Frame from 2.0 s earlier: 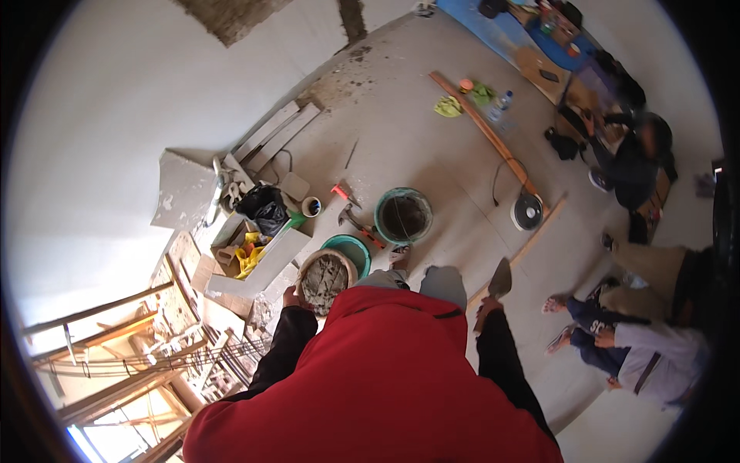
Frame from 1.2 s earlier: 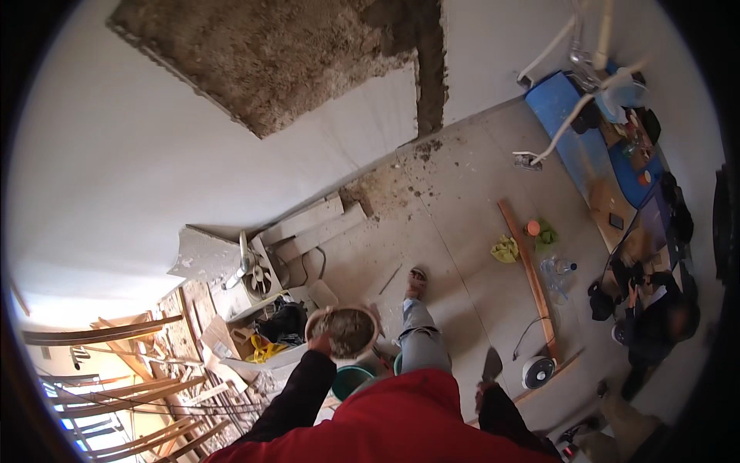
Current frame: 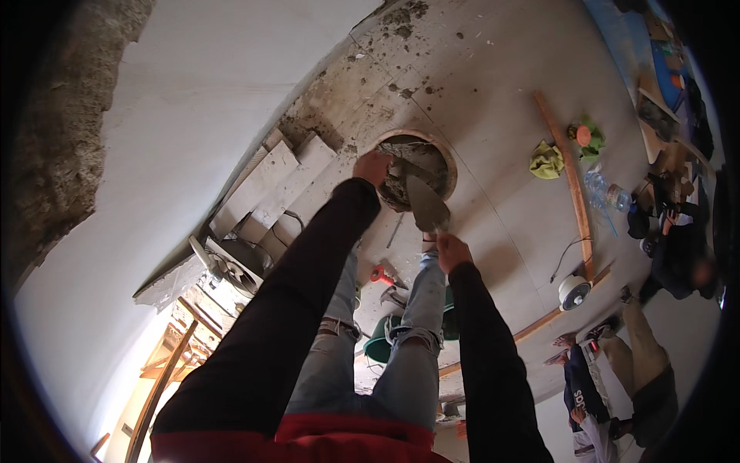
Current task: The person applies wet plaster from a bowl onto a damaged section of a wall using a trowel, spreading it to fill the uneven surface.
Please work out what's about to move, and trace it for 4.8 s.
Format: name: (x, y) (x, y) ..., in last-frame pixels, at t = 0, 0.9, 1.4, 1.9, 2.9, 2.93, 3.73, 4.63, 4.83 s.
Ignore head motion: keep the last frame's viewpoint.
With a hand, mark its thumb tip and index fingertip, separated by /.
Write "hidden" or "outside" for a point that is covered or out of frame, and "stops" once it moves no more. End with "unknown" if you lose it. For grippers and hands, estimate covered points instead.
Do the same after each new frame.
metal trowel with wooden handle: (431, 215) (418, 188) (429, 183) (453, 198) (424, 202) (427, 203) (423, 192) (418, 183) (403, 197)
left hand: (394, 162)/(386, 163) (356, 335)/(333, 311) (349, 329)/(329, 304) (338, 323)/(318, 298) (339, 324)/(320, 300) (338, 324)/(320, 300) (338, 325)/(320, 301) (337, 314)/(321, 287) (339, 313)/(322, 286)
right hand: (440, 235)/(442, 244) (416, 202)/(420, 212) (427, 217)/(433, 216) (455, 220)/(463, 226) (435, 221)/(440, 227) (440, 223)/(446, 230) (420, 221)/(429, 219) (400, 207)/(401, 203) (404, 219)/(404, 214)

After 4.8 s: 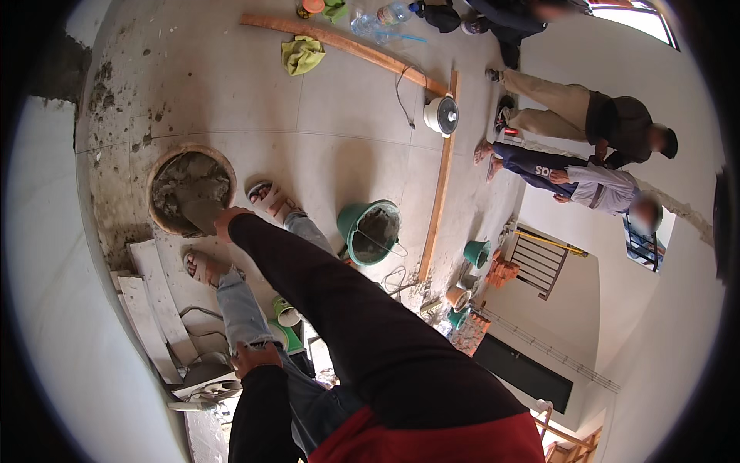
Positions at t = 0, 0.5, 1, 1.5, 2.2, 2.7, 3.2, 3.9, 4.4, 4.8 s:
metal trowel with wooden handle: (206, 216) (203, 220) (228, 185) (208, 190) (238, 186) (214, 205) (223, 208) hidden hidden (178, 283)
left hand: (267, 348)/(237, 344) (267, 350)/(237, 348) (274, 349)/(245, 348) (274, 351)/(246, 350) (275, 352)/(249, 353) (283, 349)/(254, 350) (274, 337)/(249, 340) (266, 396)/(262, 388) (254, 457)/(251, 449) (246, 407)/(242, 402)
right hand: (224, 230)/(223, 225) (223, 232)/(228, 229) (230, 213)/(239, 210) (237, 214)/(240, 204) (251, 204)/(265, 201) (237, 222)/(245, 213) (263, 224)/(261, 215) unknown

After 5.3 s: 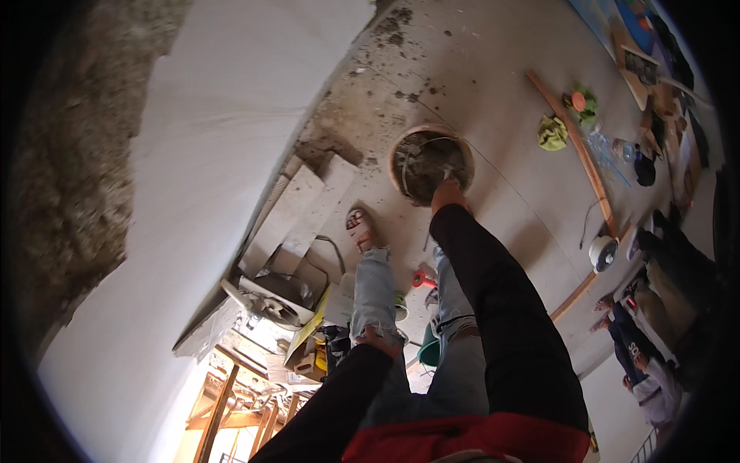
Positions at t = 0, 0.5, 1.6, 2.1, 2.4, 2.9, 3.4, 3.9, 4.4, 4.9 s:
metal trowel with wooden handle: (443, 169) (439, 184) (432, 188) (651, 334) hidden hidden hidden hidden outside (410, 217)
left hand: (399, 337)/(370, 324) (403, 342)/(369, 322) (391, 339)/(364, 321) (300, 333)/(295, 329) (272, 353)/(270, 343) (276, 348)/(280, 343) (267, 344)/(272, 340) (259, 345)/(263, 341) (255, 359)/(259, 356) (307, 352)/(308, 342)
right hand: (439, 190)/(444, 190) (444, 202)/(446, 206) (447, 223)/(451, 217) (468, 446)/(488, 421) unknown

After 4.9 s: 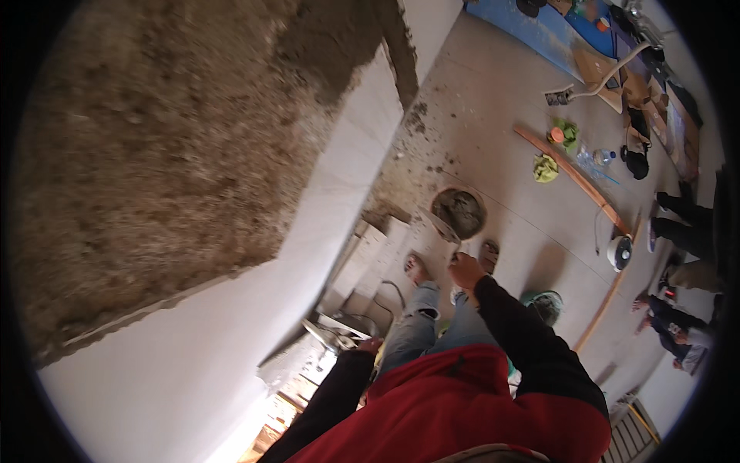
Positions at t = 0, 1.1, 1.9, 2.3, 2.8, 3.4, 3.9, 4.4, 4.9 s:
metal trowel with wooden handle: (447, 233) (471, 226) (470, 224) (472, 226) (478, 236) (432, 199) (364, 242) (464, 221) (468, 233)
left hand: (381, 351)/(382, 345) (452, 337)/(429, 329) (453, 338)/(429, 331) (454, 336)/(429, 328) (442, 331)/(426, 323) (360, 366)/(358, 362) (353, 365)/(352, 362) (426, 340)/(409, 332) (451, 348)/(425, 341)
right hand: (449, 275)/(454, 271) (470, 250)/(476, 250) (468, 237)/(471, 241) (478, 246)/(480, 247) (489, 267)/(487, 265) (349, 198)/(364, 193) (358, 296)/(362, 284) (470, 240)/(473, 249) (482, 249)/(486, 252)

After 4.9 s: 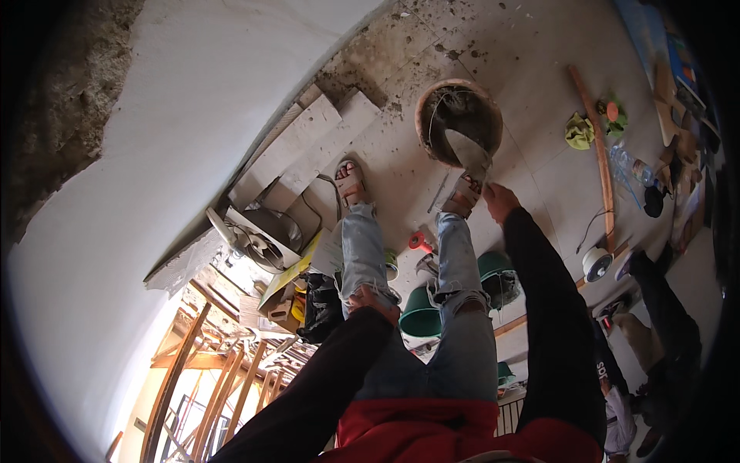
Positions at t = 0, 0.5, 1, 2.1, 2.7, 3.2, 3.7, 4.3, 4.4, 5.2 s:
metal trowel with wooden handle: (474, 159) (461, 181) (485, 172) (466, 132) (475, 138) (462, 122) (478, 143) hidden hidden (435, 197)
left hand: (392, 310)/(361, 287) (399, 309)/(369, 287) (403, 310)/(371, 287) (409, 313)/(370, 291) (408, 313)/(370, 290) (405, 314)/(368, 290) (394, 303)/(364, 282) (254, 274)/(253, 260) (248, 281)/(248, 265) (269, 285)/(274, 274)
right hand: (484, 191)/(486, 197) (483, 202)/(481, 214) (501, 190)/(502, 204) (488, 146)/(485, 161) (483, 156)/(489, 170) (466, 145)/(467, 158) (471, 174)/(474, 177) unknown

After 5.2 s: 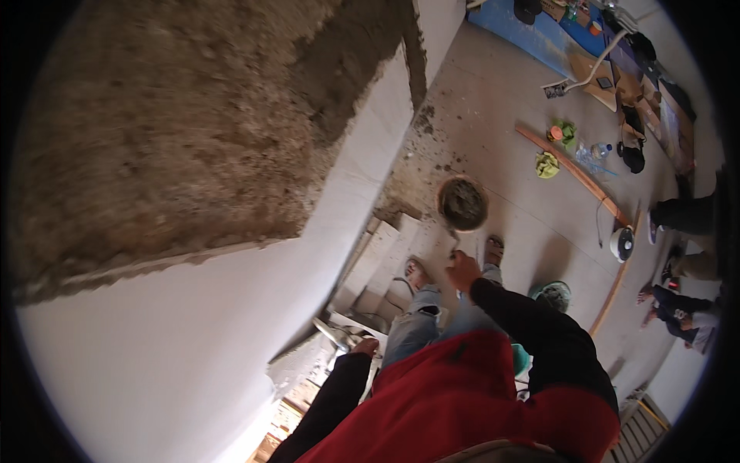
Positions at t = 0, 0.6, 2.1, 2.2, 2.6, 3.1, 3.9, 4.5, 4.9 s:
metal trowel with wooden handle: (450, 233) (475, 208) (471, 221) (470, 221) (495, 184) (364, 27) (478, 198) (466, 202) (482, 202)
left hand: (375, 351)/(378, 342) (467, 345)/(439, 337) (467, 332)/(442, 327) (466, 329)/(442, 325) (395, 323)/(390, 319) (348, 357)/(346, 353) (457, 335)/(437, 330) (484, 333)/(454, 330) (486, 336)/(455, 333)
right hand: (452, 268)/(455, 258) (477, 219)/(479, 220) (484, 237)/(487, 239) (486, 237)/(489, 239) (484, 239)/(485, 231) (308, 53)/(314, 52) (483, 213)/(485, 212) (477, 218)/(482, 223) (494, 211)/(501, 214)

